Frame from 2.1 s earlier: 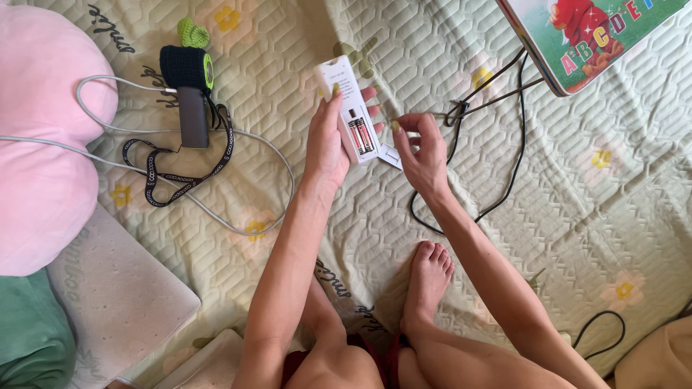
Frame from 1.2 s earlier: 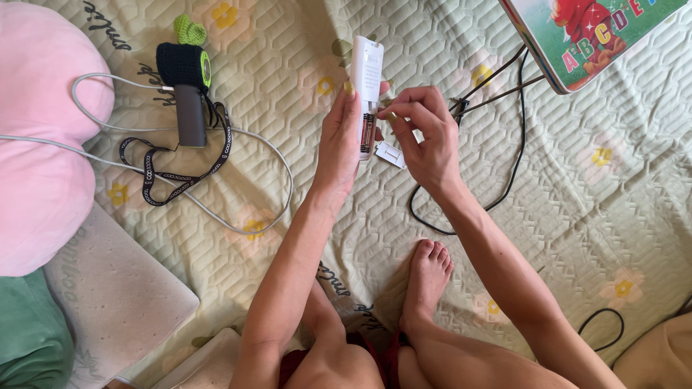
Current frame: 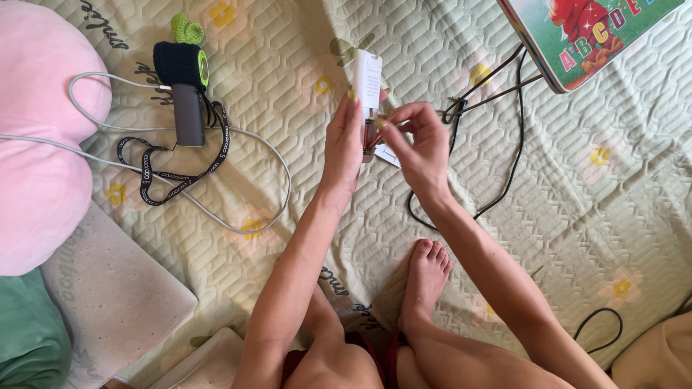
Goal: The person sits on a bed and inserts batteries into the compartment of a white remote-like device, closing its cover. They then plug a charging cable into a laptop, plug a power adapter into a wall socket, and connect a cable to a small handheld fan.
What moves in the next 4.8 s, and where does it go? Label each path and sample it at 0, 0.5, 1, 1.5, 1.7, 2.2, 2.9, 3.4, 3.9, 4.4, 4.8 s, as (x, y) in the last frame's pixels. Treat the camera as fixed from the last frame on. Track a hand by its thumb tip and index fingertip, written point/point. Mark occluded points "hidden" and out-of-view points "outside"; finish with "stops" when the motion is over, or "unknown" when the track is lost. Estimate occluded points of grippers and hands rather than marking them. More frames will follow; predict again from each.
white remote control: (367, 104) (350, 96) (362, 95) (365, 107) (357, 105) (382, 123) (371, 137) (377, 140) (370, 131) (374, 133) (360, 136)
red and black battery: (376, 138) (385, 148) (394, 159) (387, 161) (405, 158) hidden hidden hidden hidden (413, 120) (390, 150)
red and black battery: (358, 133) (354, 127) (360, 131) (363, 134) (364, 135) (361, 118) (376, 116) (388, 118) (389, 114) (382, 131) (378, 142)
left hand: (354, 102)/(371, 83) (329, 90)/(355, 68) (347, 91)/(366, 71) (353, 105)/(365, 84) (340, 103)/(360, 81) (337, 90)/(378, 101) (353, 102)/(388, 103) (370, 104)/(397, 125) (357, 96)/(391, 94) (358, 97)/(391, 102) (341, 104)/(371, 111)
right hand: (384, 123)/(394, 114) (404, 126)/(401, 114) (373, 150)/(386, 142) (371, 139)/(387, 142) (379, 142)/(391, 137) (407, 106)/(403, 99) (406, 112)/(393, 100) (420, 93)/(409, 92) (424, 94)/(414, 103) (387, 114)/(404, 113) (394, 121)/(377, 134)

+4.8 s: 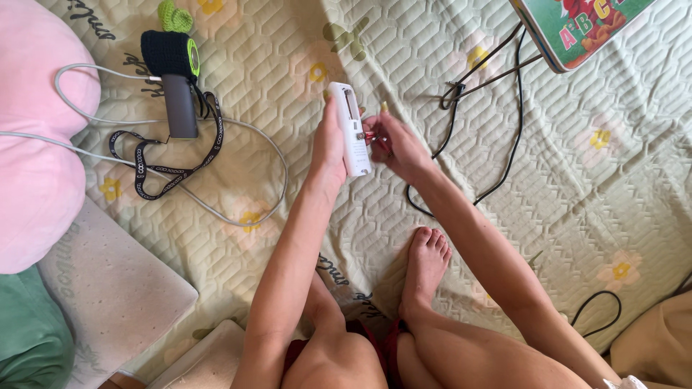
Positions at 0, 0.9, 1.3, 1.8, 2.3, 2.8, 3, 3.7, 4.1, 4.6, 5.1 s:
white remote control: (351, 130) (351, 131) (357, 135) (325, 127) (358, 111) (361, 85) (362, 84) (374, 97) (358, 55) (361, 69) (367, 76)
red and black battery: (382, 143) (380, 129) (380, 129) (373, 119) (409, 108) (407, 111) (406, 112) (402, 117) (415, 116) (431, 115) (436, 103)
red and black battery: (370, 135) (375, 114) (377, 112) (393, 103) (410, 92) (423, 102) (413, 116) (377, 134) (363, 95) (372, 105) (376, 110)
left hand: (330, 97)/(361, 103) (330, 120)/(311, 110) (344, 141)/(365, 117) (330, 143)/(318, 118) (339, 105)/(363, 99) (338, 77)/(365, 58) (340, 77)/(366, 57) (356, 87)/(379, 76) (338, 49)/(359, 25) (359, 66)/(368, 40) (362, 73)/(369, 46)
right hand: (385, 113)/(368, 127) (403, 86)/(405, 82) (385, 119)/(384, 104) (375, 122)/(382, 112) (416, 93)/(405, 87) (435, 102)/(426, 77) (423, 109)/(406, 90) (374, 115)/(388, 111) (382, 143)/(379, 120) (432, 110)/(421, 78) (422, 110)/(432, 91)

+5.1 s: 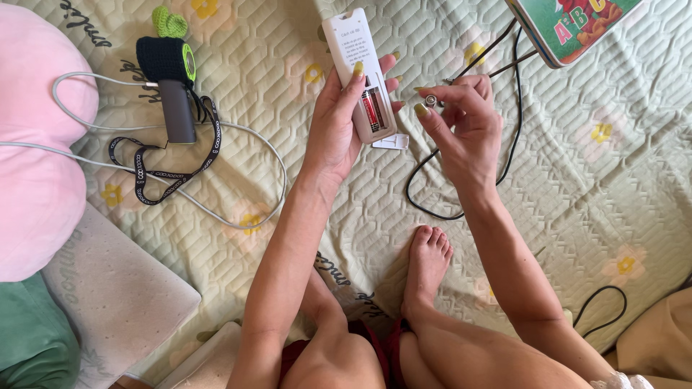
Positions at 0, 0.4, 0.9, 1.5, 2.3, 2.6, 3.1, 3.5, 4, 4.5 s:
white remote control: (361, 77) (362, 84) (364, 82) (376, 94) (361, 90) (356, 75) outside outside outside outside
red and black battery: (431, 103) (390, 117) (382, 116) (391, 123) (381, 119) (380, 102) (421, 41) hidden hidden hidden
red and black battery: (371, 111) (373, 119) (373, 118) (383, 126) (375, 123) (373, 106) (410, 48) hidden hidden hidden
white battery cover: (393, 142) (393, 142) (393, 142) (402, 149) (408, 153) (437, 131) (474, 39) outside (452, 17) outside
left hand: (356, 73)/(364, 47) (361, 80)/(368, 54) (361, 74)/(373, 52) (368, 88)/(382, 72) (381, 101)/(368, 67) (362, 75)/(359, 47) outside outside outside outside
right hand: (418, 110)/(427, 91) (400, 136)/(397, 114) (382, 140)/(386, 112) (399, 144)/(411, 115) (405, 166)/(413, 142) (429, 136)/(427, 130) (454, 62)/(450, 24) outside (472, 21)/outside (487, 19)/(439, 11)

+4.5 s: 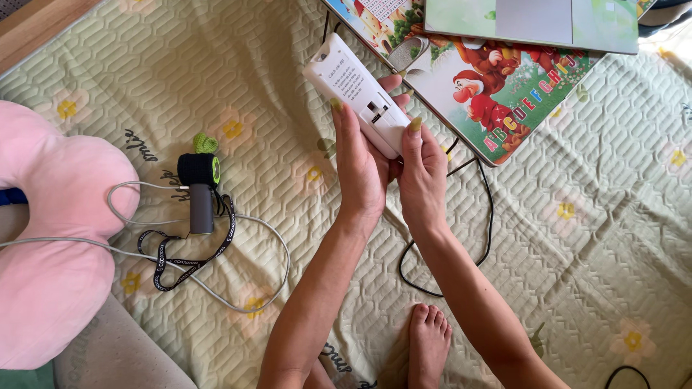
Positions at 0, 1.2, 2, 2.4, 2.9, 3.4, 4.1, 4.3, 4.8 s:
white remote control: (360, 97) (357, 97) (349, 104) (367, 120) (342, 164) (329, 181) (346, 202) stops
white battery cover: (394, 130) (387, 135) (380, 140) hidden hidden hidden hidden hidden hidden
black USB charging cable: (627, 367) (627, 367) (627, 367) (627, 367) (627, 367) (627, 367) (627, 367) (627, 367) outside
left hand: (338, 108)/(357, 74) (377, 114)/(362, 88) (356, 112)/(357, 98) (364, 125)/(343, 96) (335, 161)/(336, 165) (324, 166)/(314, 156) (548, 263)/(546, 255) (591, 316)/(586, 309) (598, 342)/(591, 337)
right hand: (418, 126)/(388, 121) (406, 132)/(381, 136) (387, 147)/(378, 159) (371, 156)/(373, 134) (364, 171)/(362, 169) (355, 188)/(355, 184) (582, 340)/(582, 328) outside outside

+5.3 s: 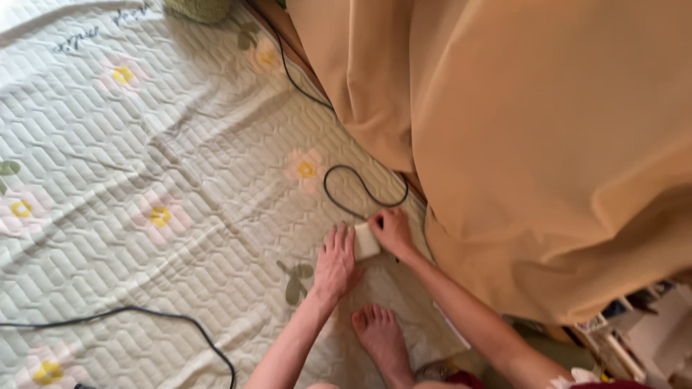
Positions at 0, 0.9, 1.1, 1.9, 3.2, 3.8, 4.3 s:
cream power bank: (365, 241) (253, 281) (229, 289) (162, 317) (142, 378) (145, 377) (146, 381)
black USB charging cable: (357, 176) (352, 182) (358, 177) (345, 199) outside outside outside
left hand: (359, 268)/(350, 229) (277, 285)/(228, 273) (254, 286)/(202, 282) (188, 318)/(117, 305) outside/(113, 366) stops
right hand: (369, 221)/(376, 220) (298, 199)/(299, 207) (308, 189)/(307, 196) (303, 253)/(299, 248) (220, 369)/(199, 373) (212, 339)/(197, 336) (210, 353)/(203, 351)

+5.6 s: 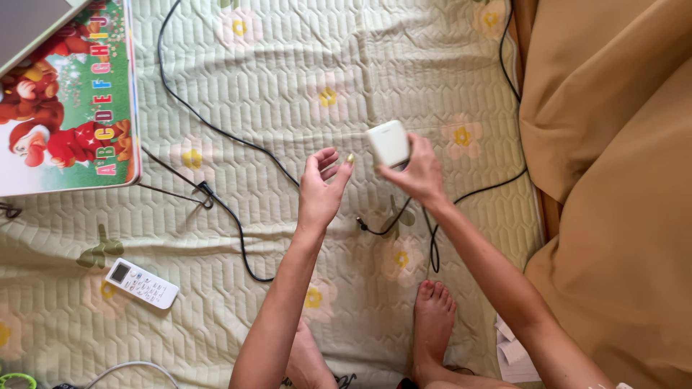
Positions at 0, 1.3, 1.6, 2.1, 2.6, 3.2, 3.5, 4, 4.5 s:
cream power bank: (388, 144) (412, 131) (412, 131) (412, 131) (412, 131) (412, 131) (412, 131) (412, 131) hidden
black USB charging cable: (492, 187) (476, 40) (476, 40) (476, 40) (476, 40) (476, 40) (476, 40) (476, 40) hidden
long black laptop cable: (259, 149) (142, 260) (53, 181) (189, 32) outside outside outside outside outside
left hand: (350, 163)/(332, 150) (231, 172)/(221, 151) (147, 98)/(127, 73) outside outside outside outside outside outside
right hand: (380, 168)/(409, 132) (212, 115)/(206, 110) outside outside outside outside outside outside outside

